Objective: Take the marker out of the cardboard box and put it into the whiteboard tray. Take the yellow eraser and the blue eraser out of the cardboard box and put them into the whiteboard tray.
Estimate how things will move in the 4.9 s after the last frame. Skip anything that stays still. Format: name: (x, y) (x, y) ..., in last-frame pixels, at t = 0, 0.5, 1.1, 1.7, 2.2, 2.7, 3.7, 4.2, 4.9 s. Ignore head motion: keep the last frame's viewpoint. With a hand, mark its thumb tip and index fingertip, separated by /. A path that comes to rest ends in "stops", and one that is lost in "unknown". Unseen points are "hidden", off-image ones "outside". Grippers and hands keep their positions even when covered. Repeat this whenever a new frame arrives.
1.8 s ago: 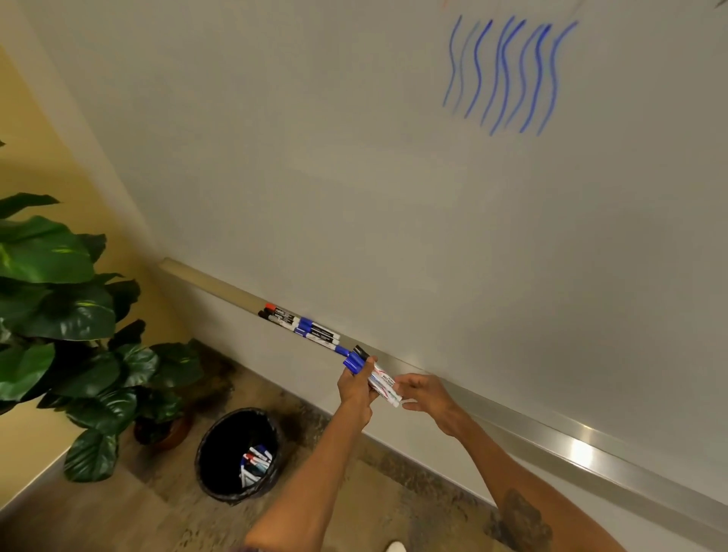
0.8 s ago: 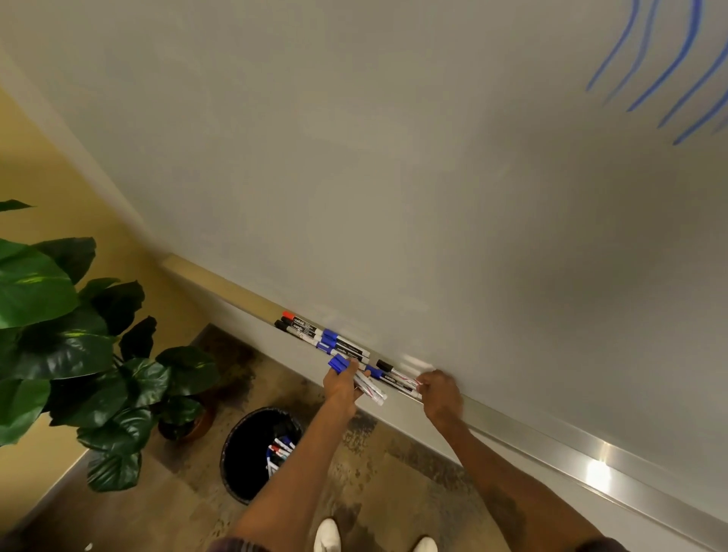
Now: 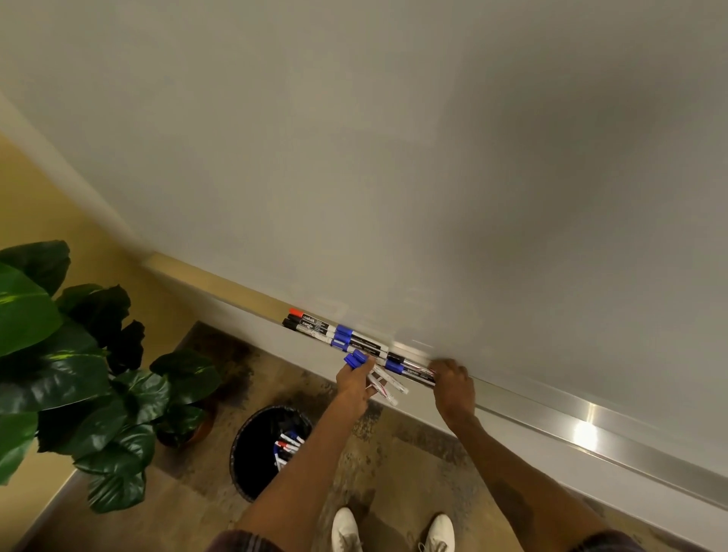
white marker with blue cap: (381, 372) (399, 356) (415, 359) stops
white marker with blue cap: (372, 380) (392, 371) (380, 379) (383, 370) (394, 367) (451, 373) (467, 395) (472, 398) (466, 394)
left hand: (375, 363)/(373, 366) (393, 353)/(389, 354) (375, 362)/(379, 363) (374, 356)/(373, 357) (387, 357)/(383, 354) (423, 367)/(419, 360) (417, 384)/(419, 377) (437, 401)/(441, 396) outside/(648, 524)
right hand: (442, 379)/(435, 364) (419, 369)/(413, 366) (432, 390)/(431, 374) (432, 397)/(432, 376) (419, 367)/(415, 362) (472, 385)/(467, 378) (486, 405)/(484, 392) (502, 429)/(502, 416) outside

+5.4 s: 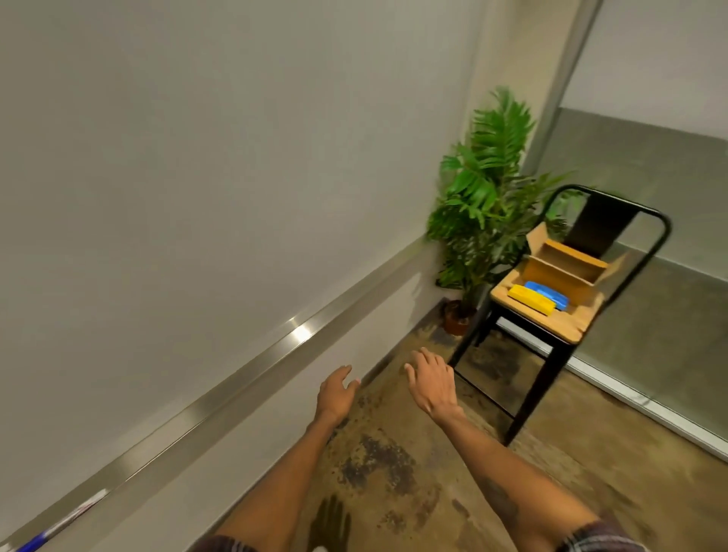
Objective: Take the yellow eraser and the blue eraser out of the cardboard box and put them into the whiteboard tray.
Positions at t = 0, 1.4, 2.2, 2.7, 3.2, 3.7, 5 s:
yellow eraser: (531, 299) (531, 299) (531, 296) (475, 289) (363, 314) (228, 376) (146, 448)
left hand: (361, 378)/(353, 366) (507, 277)/(505, 274) (516, 282)/(517, 281) (453, 285)/(460, 280) (337, 324)/(340, 314) (201, 403)/(196, 392) (91, 487)/(99, 467)
right hand: (411, 363)/(416, 352) (551, 299)/(551, 299) (558, 297)/(555, 297) (501, 285)/(497, 282) (388, 305)/(381, 301) (257, 355)/(248, 352) (167, 420)/(164, 417)

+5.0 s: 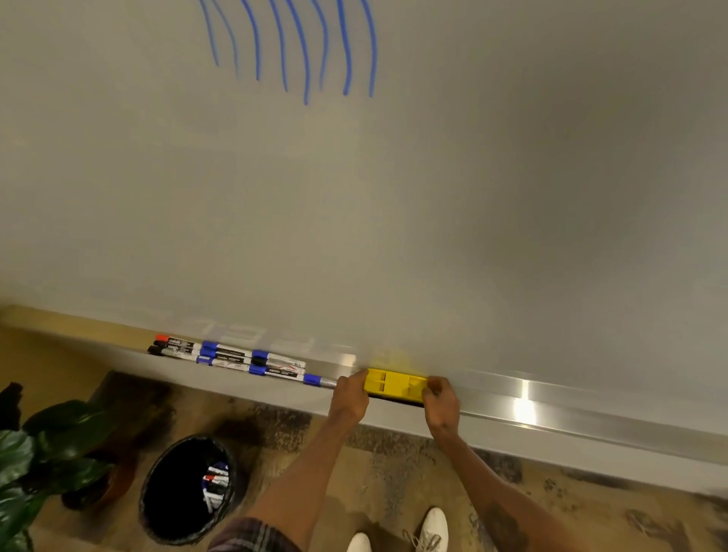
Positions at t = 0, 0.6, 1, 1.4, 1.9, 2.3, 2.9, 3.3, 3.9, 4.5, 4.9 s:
left hand: (357, 388)/(368, 374) (356, 390)/(365, 376) (379, 389)/(384, 369) (463, 415)/(463, 386) outside/(704, 533) outside outside outside outside outside outside
right hand: (429, 392)/(427, 384) (419, 394)/(419, 387) (430, 398)/(433, 385) (508, 438)/(522, 416) outside outside outside outside outside outside outside

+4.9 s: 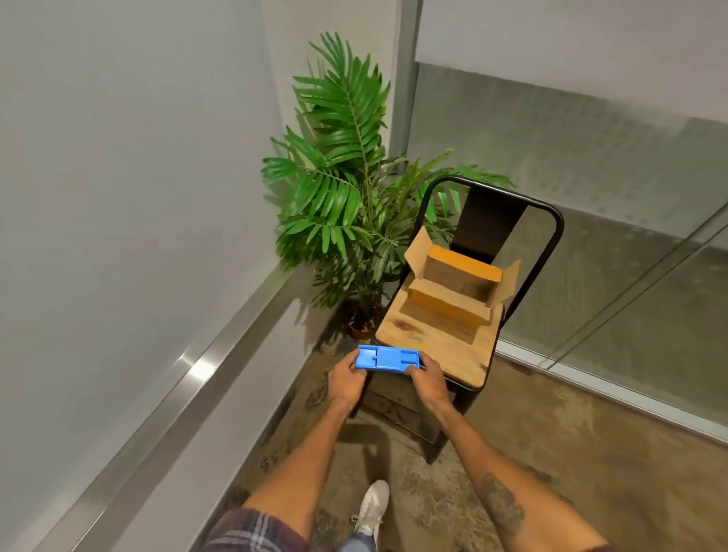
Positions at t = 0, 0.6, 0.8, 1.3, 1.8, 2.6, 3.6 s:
blue eraser: (388, 359) (238, 476) (144, 545) outside outside outside outside
left hand: (361, 372)/(363, 352) (206, 535)/(194, 502) outside outside outside outside outside
right hand: (408, 370)/(410, 358) (270, 480)/(265, 457) (179, 539)/(167, 520) outside outside outside outside

